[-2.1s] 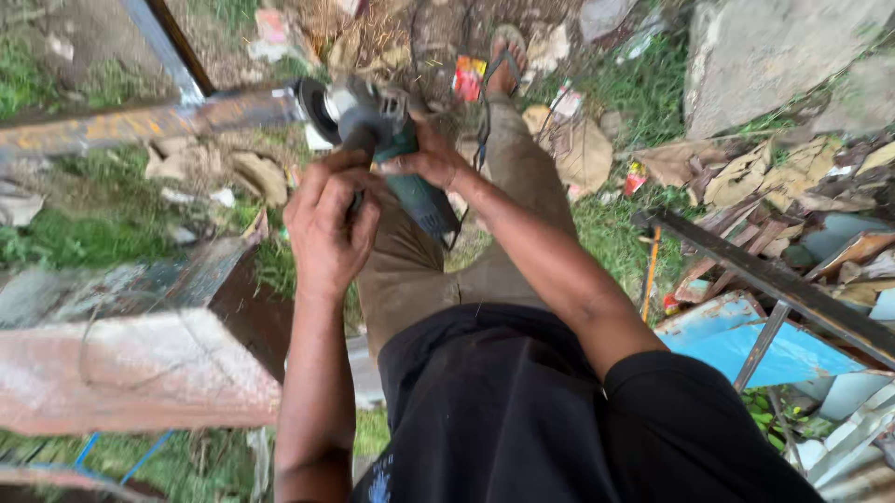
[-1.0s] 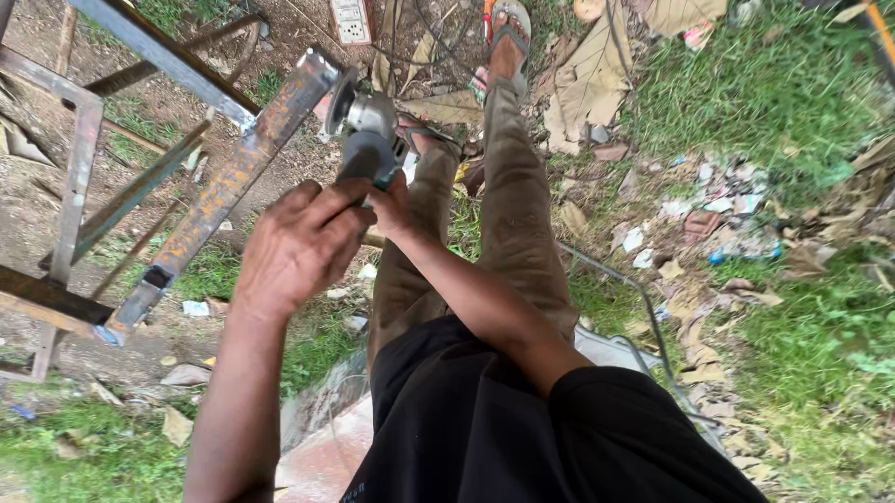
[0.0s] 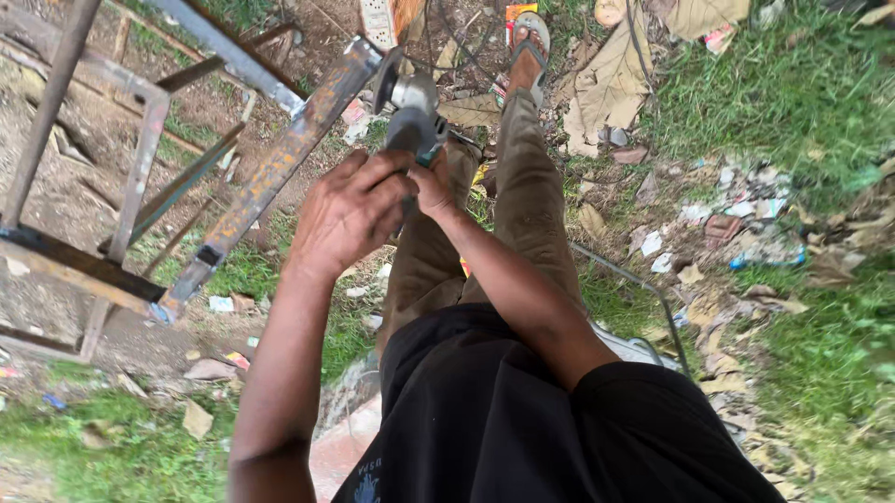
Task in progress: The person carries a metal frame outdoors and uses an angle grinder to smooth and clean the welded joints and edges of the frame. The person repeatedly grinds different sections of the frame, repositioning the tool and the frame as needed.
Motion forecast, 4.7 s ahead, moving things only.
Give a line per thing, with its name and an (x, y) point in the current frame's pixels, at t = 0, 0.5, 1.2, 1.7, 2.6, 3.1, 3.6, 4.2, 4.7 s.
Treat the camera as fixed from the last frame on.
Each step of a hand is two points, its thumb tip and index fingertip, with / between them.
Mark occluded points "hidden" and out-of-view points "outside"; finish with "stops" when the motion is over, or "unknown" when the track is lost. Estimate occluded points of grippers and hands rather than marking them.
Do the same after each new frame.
green angle grinder: (415, 129) (355, 208) (278, 185) (293, 244) (269, 258) (258, 260) (132, 157) (161, 181) (150, 153)
left hand: (396, 203)/(405, 190) (342, 287)/(312, 272) (313, 240)/(305, 242) (315, 286)/(299, 285) (292, 299)/(281, 300) (287, 304)/(279, 306) (229, 233)/(258, 221) (244, 194)/(284, 186) (242, 162)/(288, 158)
right hand: (405, 164)/(405, 149) (382, 226)/(369, 170) (307, 207)/(260, 156) (317, 260)/(287, 215) (288, 281)/(265, 239) (287, 274)/(261, 230) (159, 167)/(87, 139) (146, 188)/(98, 199) (136, 167)/(91, 178)

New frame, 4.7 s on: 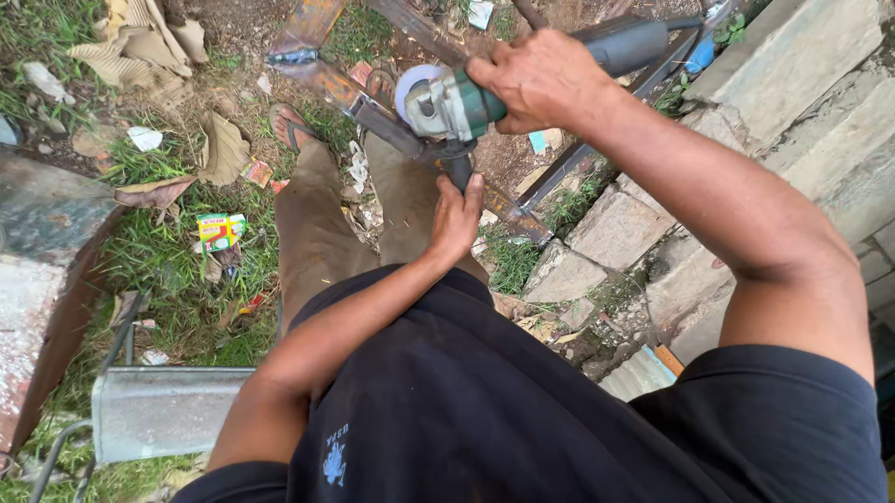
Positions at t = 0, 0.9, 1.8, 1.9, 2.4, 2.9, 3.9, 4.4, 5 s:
green angle grinder: (482, 95) (491, 124) (501, 183) (491, 186) (422, 226) (390, 229) (328, 198) (326, 186) (393, 168)
left hand: (479, 175)/(462, 184) (481, 197)/(456, 196) (445, 234)/(414, 224) (435, 232)/(403, 219) (355, 228)/(333, 201) (330, 224)/(323, 190) (402, 276)/(405, 264) (405, 276)/(405, 266) (406, 241)/(412, 237)
right hand: (503, 124)/(489, 68) (509, 150)/(505, 102) (499, 212)/(520, 175) (487, 218)/(512, 179) (400, 245)/(439, 218) (354, 239)/(396, 228) (289, 190)/(267, 170) (277, 174)/(261, 155) (263, 166)/(262, 155)

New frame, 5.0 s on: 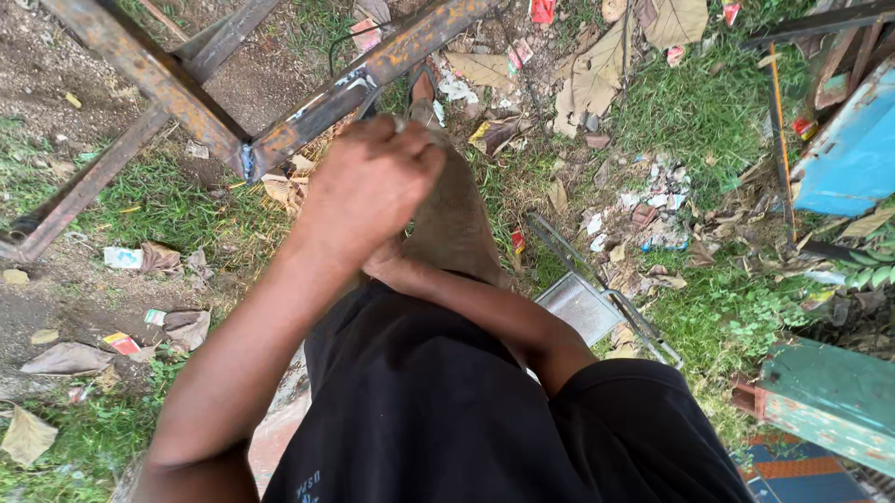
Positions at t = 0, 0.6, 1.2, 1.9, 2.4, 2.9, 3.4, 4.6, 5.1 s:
green angle grinder: (375, 115) (376, 191) (496, 95) outside (447, 156) (336, 158) (330, 164) (709, 110) (674, 4)
left hand: (411, 175)/(412, 166) (288, 215)/(266, 193) (449, 186)/(424, 146) (413, 26)/outside (415, 256)/(377, 223) (311, 231)/(280, 224) (303, 233)/(277, 228) (588, 227)/(655, 195) (609, 103)/(589, 74)
right hand: (347, 213)/(346, 204) (355, 215)/(383, 174) (505, 140)/(500, 89) outside (477, 184)/(478, 113) (358, 192)/(368, 121) (346, 193)/(346, 128) (710, 99)/(718, 72) (652, 51)/outside

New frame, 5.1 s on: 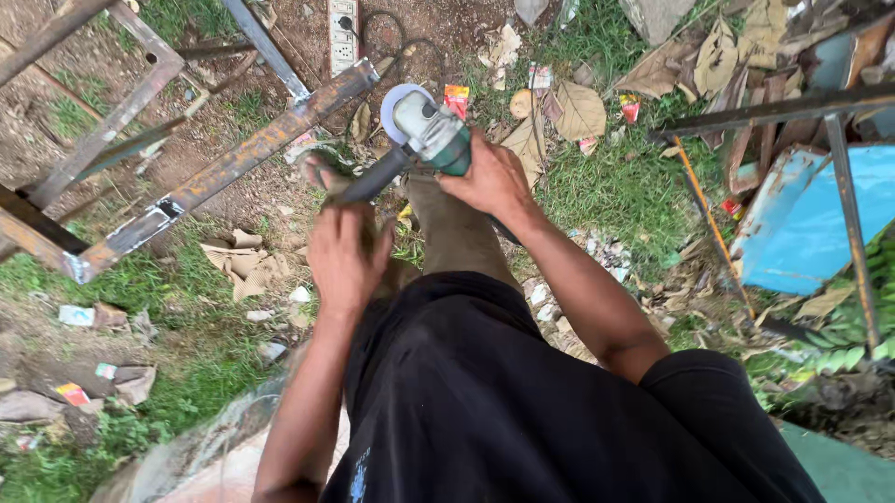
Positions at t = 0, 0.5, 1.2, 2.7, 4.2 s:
green angle grinder: (447, 148) (431, 171) (366, 204) (520, 172) outside
left hand: (390, 226)/(366, 206) (349, 180)/(331, 162) (306, 188)/(291, 166) (476, 262)/(511, 242) outside
right hand: (447, 179)/(474, 128) (407, 176)/(437, 136) (364, 197)/(402, 166) (553, 179)/(525, 156) outside

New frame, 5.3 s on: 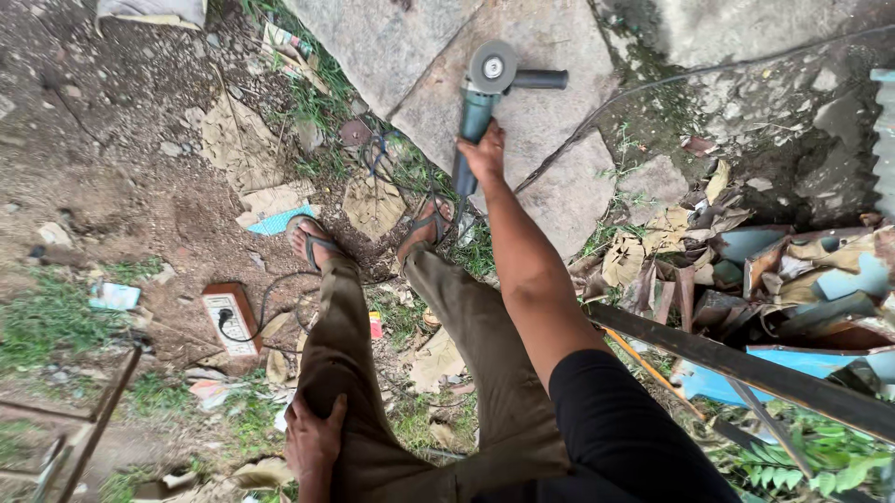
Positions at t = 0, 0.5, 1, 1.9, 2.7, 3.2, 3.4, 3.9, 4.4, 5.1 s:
left hand: (344, 398)/(296, 396) (239, 447)/(222, 424) (169, 185)/(147, 153) unknown
right hand: (449, 131)/(485, 103) (538, 308)/(554, 270) outside outside outside outside outside outside outside unknown

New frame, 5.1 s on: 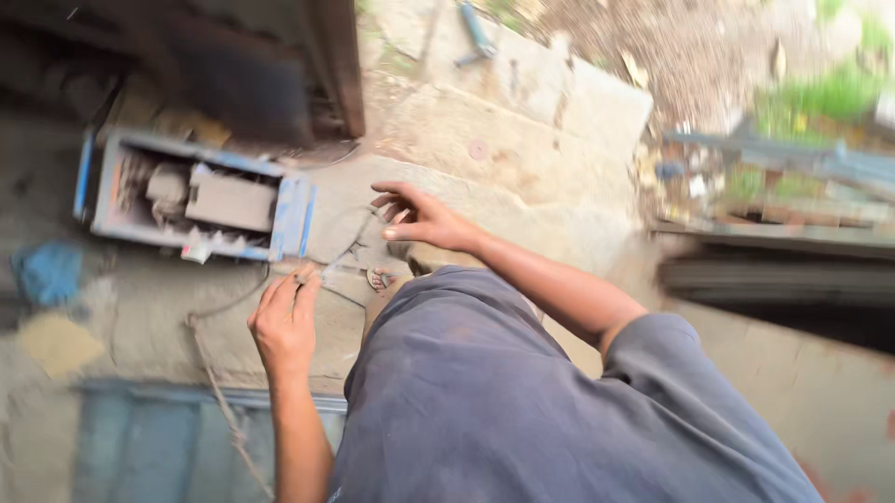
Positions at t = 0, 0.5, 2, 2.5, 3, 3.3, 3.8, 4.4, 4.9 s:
clear safety glasses: (350, 251) (764, 80) hidden hidden hidden hidden hidden hidden hidden
left hand: (313, 280)/(306, 271) (708, 57)/(731, 34) unknown
right hand: (385, 239)/(373, 203) (790, 122)/(807, 105) unknown

